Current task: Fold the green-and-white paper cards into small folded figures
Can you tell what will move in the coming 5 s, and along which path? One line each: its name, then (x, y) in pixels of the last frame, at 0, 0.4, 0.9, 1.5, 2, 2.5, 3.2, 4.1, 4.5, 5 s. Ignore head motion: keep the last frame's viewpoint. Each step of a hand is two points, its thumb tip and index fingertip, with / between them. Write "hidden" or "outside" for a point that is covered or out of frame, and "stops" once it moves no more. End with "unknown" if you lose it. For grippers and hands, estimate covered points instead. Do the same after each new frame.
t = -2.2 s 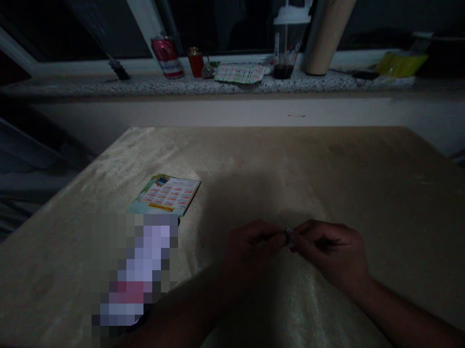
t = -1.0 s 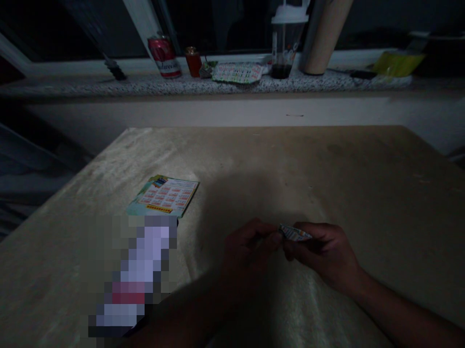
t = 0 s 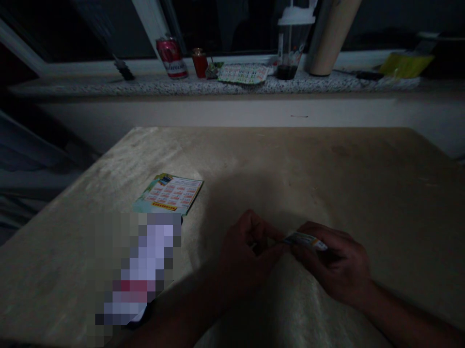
small folded printed paper card: (304, 241) (304, 236) (308, 231) (304, 234) (296, 236) (293, 234) (287, 234) (284, 233) stops
left hand: (286, 245)/(258, 243) (284, 243)/(262, 242) (281, 237)/(258, 239) (283, 239)/(258, 243) (290, 245)/(288, 246) (287, 242)/(287, 244) (285, 240)/(285, 250) (286, 239)/(285, 247) stops
right hand: (293, 245)/(292, 249) (294, 243)/(294, 246) (295, 236)/(297, 240) (293, 240)/(295, 249) (293, 244)/(296, 261) (294, 242)/(296, 257) (292, 244)/(294, 259) (294, 246)/(296, 266) (297, 247)/(292, 263) (296, 247)/(297, 266)

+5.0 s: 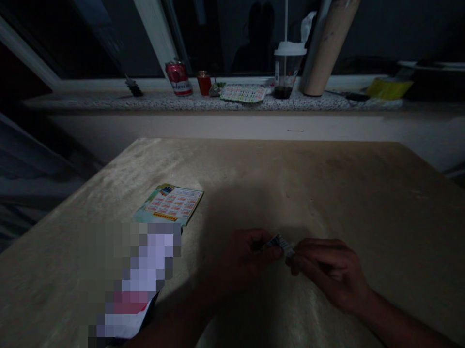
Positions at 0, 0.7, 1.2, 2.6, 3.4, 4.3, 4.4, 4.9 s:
small folded printed paper card: (280, 246) (278, 246) (278, 249) (281, 250) (285, 256) (291, 258) (297, 256) (301, 246)
left hand: (283, 251)/(282, 257) (285, 257)/(282, 262) (285, 260)/(280, 266) (287, 262)/(282, 268) (296, 273)/(288, 278) (288, 247)/(284, 259) (292, 253)/(287, 262) (297, 257)/(291, 270)
right hand: (294, 259)/(295, 279) (292, 256)/(297, 274) (289, 256)/(293, 270) (292, 260)/(300, 281) (296, 260)/(309, 283) (288, 271)/(296, 292) (294, 271)/(298, 290) (300, 257)/(298, 277)

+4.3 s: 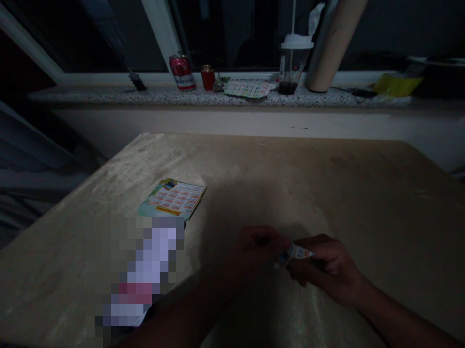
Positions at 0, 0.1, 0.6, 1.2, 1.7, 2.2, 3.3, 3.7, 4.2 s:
small folded printed paper card: (294, 253) (299, 251) (304, 241) (306, 237) (303, 237) (299, 239) (292, 237) (284, 230) (281, 234)
left hand: (291, 241)/(286, 254) (295, 248)/(289, 257) (299, 252)/(293, 264) (304, 260)/(296, 265) (303, 261)/(304, 263) (298, 250)/(293, 256) (286, 244)/(287, 249) (285, 239)/(279, 225) (281, 238)/(283, 230)
right hand: (290, 265)/(298, 286) (297, 265)/(299, 283) (302, 252)/(300, 271) (309, 247)/(308, 269) (305, 244)/(305, 265) (299, 249)/(300, 269) (294, 244)/(294, 258) (292, 242)/(287, 239) (286, 250)/(281, 242)

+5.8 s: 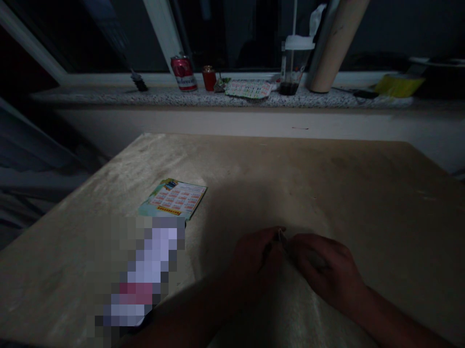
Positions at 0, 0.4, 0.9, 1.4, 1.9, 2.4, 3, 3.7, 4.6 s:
small folded printed paper card: (282, 239) (289, 237) (294, 237) (297, 239) stops
left hand: (281, 245)/(290, 237) (285, 250)/(287, 228) (280, 242)/(288, 237) (285, 245)/(293, 248) (286, 248)/(291, 251) (285, 248)/(290, 249) (286, 250)/(293, 247) (289, 250)/(296, 253) (293, 250)/(296, 258)
right hand: (294, 249)/(288, 249) (301, 243)/(290, 242) (301, 235)/(295, 245) (311, 246)/(292, 251) (297, 261)/(290, 256) (291, 254)/(286, 258) (291, 254)/(290, 267) (306, 250)/(304, 225) (306, 248)/(301, 235)

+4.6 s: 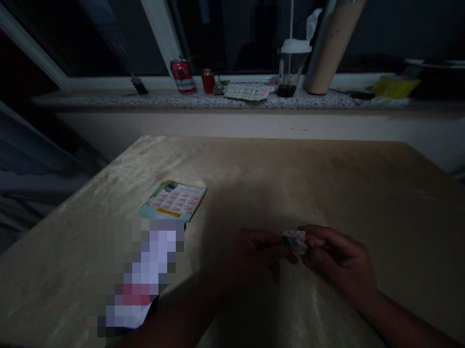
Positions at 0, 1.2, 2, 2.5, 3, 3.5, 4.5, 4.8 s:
small folded printed paper card: (294, 242) (292, 248) (291, 237) (288, 243) (305, 274) (303, 278) (300, 281) (302, 278)
left hand: (293, 250)/(296, 258) (292, 251)/(289, 251) (288, 251)/(292, 245) (291, 256)/(292, 252) (295, 276)/(297, 283) (296, 282)/(292, 282) (298, 294)/(306, 293) (300, 291)/(304, 296)
right hand: (305, 248)/(300, 235) (299, 256)/(298, 258) (297, 247)/(297, 253) (299, 257)/(293, 255) (322, 293)/(304, 299) (325, 266)/(307, 286) (296, 271)/(303, 284) (296, 274)/(301, 284)

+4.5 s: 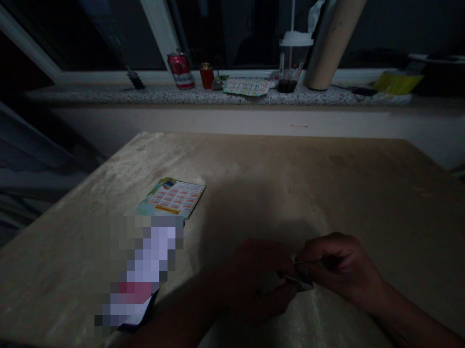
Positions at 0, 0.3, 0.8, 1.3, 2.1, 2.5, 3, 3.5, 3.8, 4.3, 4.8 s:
small folded printed paper card: (299, 277) (301, 275) (299, 262) (294, 252) (293, 254) (289, 247) (290, 248) (296, 257) (296, 253) (298, 248) (299, 245)
left hand: (297, 290)/(305, 289) (299, 288)/(303, 292) (297, 272)/(301, 272) (290, 259)/(297, 248) (292, 253)/(294, 259) (286, 243)/(289, 248) (290, 243)/(286, 248) (293, 259)/(290, 263) (286, 254)/(287, 254) (292, 256)/(289, 255) (304, 259)/(303, 248)
right hand: (295, 268)/(302, 280) (295, 271)/(300, 281) (302, 257)/(300, 254) (302, 262)/(303, 266) (295, 258)/(302, 261) (298, 248)/(303, 247) (295, 248)/(302, 272) (299, 255)/(308, 278) (298, 271)/(296, 239) (305, 257)/(305, 260) (306, 249)/(311, 254)

